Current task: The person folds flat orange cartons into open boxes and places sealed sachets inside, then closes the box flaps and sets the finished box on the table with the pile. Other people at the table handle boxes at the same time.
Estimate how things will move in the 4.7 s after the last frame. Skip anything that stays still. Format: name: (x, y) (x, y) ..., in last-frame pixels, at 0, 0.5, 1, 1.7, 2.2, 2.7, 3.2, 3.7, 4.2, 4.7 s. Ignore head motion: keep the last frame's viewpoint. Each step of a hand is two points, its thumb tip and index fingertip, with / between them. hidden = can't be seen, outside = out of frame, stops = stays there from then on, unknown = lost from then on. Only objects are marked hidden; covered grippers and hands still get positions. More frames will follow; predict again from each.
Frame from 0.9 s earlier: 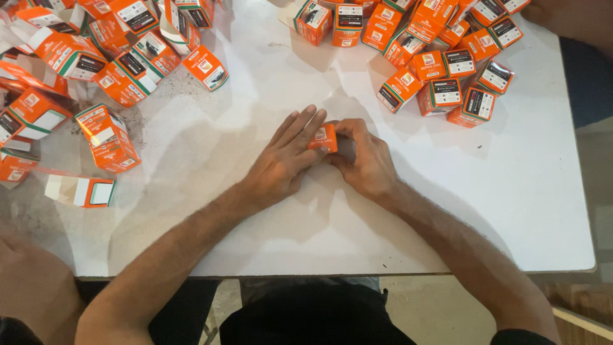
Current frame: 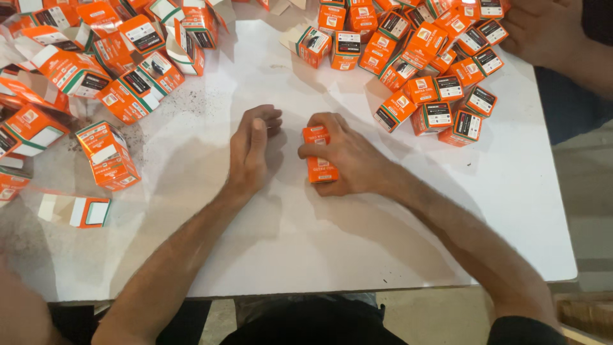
orange carton with white label: (107, 156) (107, 156) (107, 156) (107, 156) (107, 156) (107, 156) (62, 13) (8, 90) stops
open orange carton with white flap: (77, 211) (77, 211) (77, 211) (77, 211) (77, 211) (18, 187) (23, 87) outside stops
open orange carton with green stripe: hidden hidden hidden hidden hidden hidden (282, 78) (245, 36) (292, 75) (351, 107)
left hand: (259, 118)/(274, 106) (267, 122)/(277, 116) (272, 125)/(280, 118) (287, 128)/(288, 120) (75, 240)/(65, 230) (158, 167)/(87, 135) (133, 71)/(75, 19) (267, 84)/(269, 46) (141, 46)/(96, 2) (138, 53)/(96, 16)

